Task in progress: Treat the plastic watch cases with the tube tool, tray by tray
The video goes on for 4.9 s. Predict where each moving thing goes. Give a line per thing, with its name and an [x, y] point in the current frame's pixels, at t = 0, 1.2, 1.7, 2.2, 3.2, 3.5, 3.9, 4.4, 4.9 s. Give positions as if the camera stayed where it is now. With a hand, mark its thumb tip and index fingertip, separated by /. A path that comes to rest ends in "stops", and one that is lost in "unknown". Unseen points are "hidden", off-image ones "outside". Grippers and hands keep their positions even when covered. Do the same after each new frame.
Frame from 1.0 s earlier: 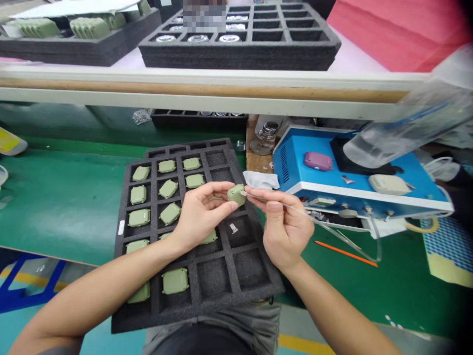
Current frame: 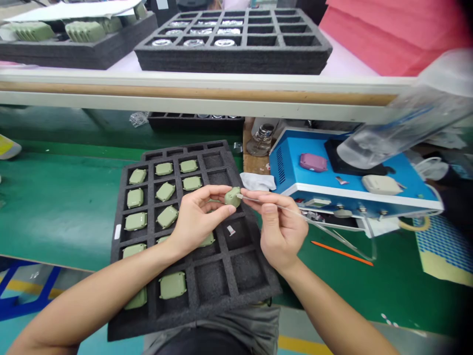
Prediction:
clear tube tool with nozzle: [271, 205] [278, 203] [278, 204] [277, 203] [274, 202] [266, 211] [270, 218] [269, 211] [263, 216]
green plastic watch case: [233, 197] [231, 193] [231, 194] [232, 195] [230, 196] [230, 201] [235, 206] [217, 178] [215, 178]
left hand: [239, 209]/[232, 192] [241, 204]/[229, 188] [241, 205]/[231, 188] [240, 205]/[231, 188] [239, 205]/[231, 188] [234, 203]/[231, 190] [241, 214]/[240, 195] [217, 178]/[218, 166] [215, 212]/[210, 199]
right hand: [266, 204]/[256, 200] [266, 200]/[256, 195] [267, 200]/[256, 196] [266, 200]/[257, 196] [265, 201]/[258, 194] [243, 202]/[235, 197] [244, 208]/[236, 210] [253, 197]/[248, 199] [239, 209]/[235, 213]

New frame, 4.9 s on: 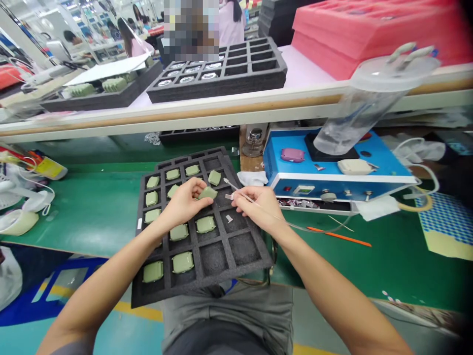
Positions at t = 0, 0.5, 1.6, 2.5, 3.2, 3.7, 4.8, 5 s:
clear tube tool with nozzle: [253, 202] [250, 203] [257, 198] [259, 193] [260, 192] [260, 192] [266, 192] [266, 191]
green plastic watch case: [208, 193] [217, 195] [222, 196] hidden [235, 189] stops
left hand: [214, 202]/[210, 193] [226, 199]/[221, 190] [231, 200]/[228, 191] unknown
right hand: [232, 198]/[231, 202] [232, 198]/[229, 202] [227, 198]/[229, 195] [246, 190]/[241, 183] [249, 191]/[243, 187] [249, 191]/[244, 188] [249, 187]/[243, 185] [249, 187]/[243, 184]

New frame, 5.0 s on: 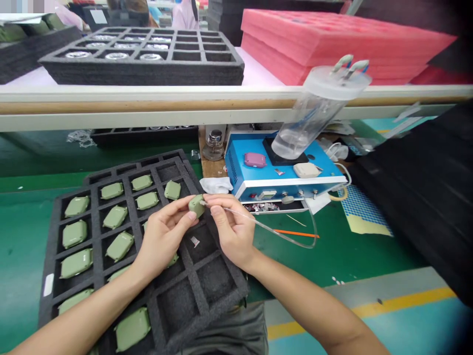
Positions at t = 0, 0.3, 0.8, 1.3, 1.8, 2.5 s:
clear tube tool with nozzle: [235, 212] [235, 213] [235, 212] [234, 213] [231, 263] [245, 297]
green plastic watch case: [197, 205] [197, 206] [196, 205] [196, 206] [182, 209] [174, 215]
left hand: [201, 212]/[198, 198] [201, 211]/[199, 198] [200, 212]/[198, 198] [199, 210]/[198, 197] [197, 215]/[188, 194] [170, 208]/[197, 200]
right hand: [215, 208]/[207, 205] [215, 208]/[207, 206] [215, 208]/[207, 205] [214, 208]/[207, 206] [228, 251]/[226, 234] [247, 300]/[238, 283]

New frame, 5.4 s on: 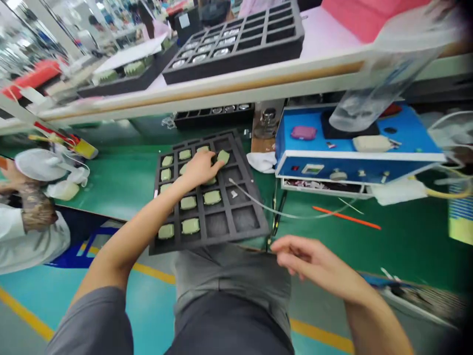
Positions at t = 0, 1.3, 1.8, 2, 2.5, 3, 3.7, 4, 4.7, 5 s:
clear tube tool with nozzle: [262, 205] [250, 191] [247, 192] [251, 195] [265, 201] [264, 195] [260, 161] [256, 163] [255, 173] [255, 172]
green plastic watch case: [223, 157] [214, 174] [214, 177] [217, 179] [229, 184] [230, 185] [212, 166] [226, 171] [230, 171] [230, 171]
small grey nozzle piece: [234, 193] [222, 176] [221, 178] [224, 182] hidden hidden hidden hidden hidden hidden
left hand: [219, 163]/[215, 158] [215, 177]/[215, 173] [216, 177]/[214, 174] [222, 183]/[222, 173] [230, 189]/[236, 181] [231, 183]/[235, 178] [211, 169]/[212, 158] [230, 173]/[228, 166] [232, 176]/[233, 165] [233, 175]/[233, 165]
right hand: [269, 258]/[267, 256] [221, 170]/[223, 176] [217, 177]/[222, 181] [220, 180]/[226, 183] [228, 187]/[237, 189] [237, 179]/[246, 175] [253, 159]/[256, 156] [245, 158]/[241, 158] [245, 170]/[241, 169] [245, 170]/[242, 170]

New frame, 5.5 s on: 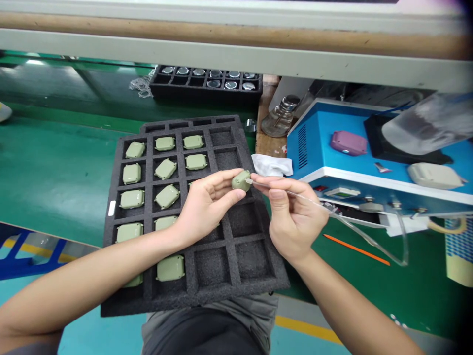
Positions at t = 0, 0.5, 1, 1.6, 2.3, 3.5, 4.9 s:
clear tube tool with nozzle: [285, 192] [291, 190] [297, 189] [294, 190] [296, 191] [332, 207] [298, 200]
green plastic watch case: [242, 181] [240, 177] [240, 175] [240, 175] [240, 176] [263, 268] [253, 254]
green plastic watch case: [207, 218] [207, 218] [207, 218] [207, 218] [207, 218] [207, 218] [243, 185]
left hand: [250, 195]/[248, 173] [254, 188]/[245, 168] [257, 187]/[241, 166] [253, 186]/[241, 167] [252, 186]/[241, 167] [257, 270]/[264, 264] [262, 202]/[252, 181]
right hand: [274, 189]/[268, 187] [273, 186]/[265, 184] [273, 184]/[264, 180] [273, 184]/[266, 180] [272, 184]/[265, 181] [310, 188]/[297, 184] [282, 196]/[272, 191]

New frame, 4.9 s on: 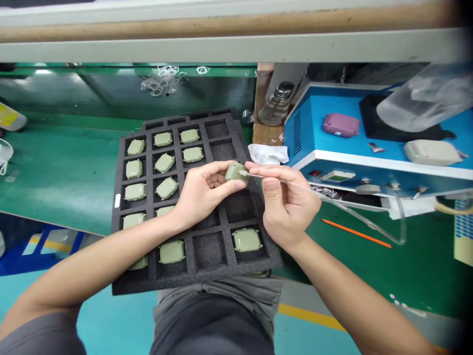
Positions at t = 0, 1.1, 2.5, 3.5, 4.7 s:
clear tube tool with nozzle: [281, 181] [275, 181] [291, 179] [291, 178] [287, 180]
left hand: [251, 187]/[244, 168] [244, 185]/[242, 166] [244, 177]/[239, 160] stops
right hand: [267, 179]/[257, 175] [261, 180]/[251, 176] [260, 172]/[248, 171] [261, 171]/[248, 172] [257, 174]/[247, 172]

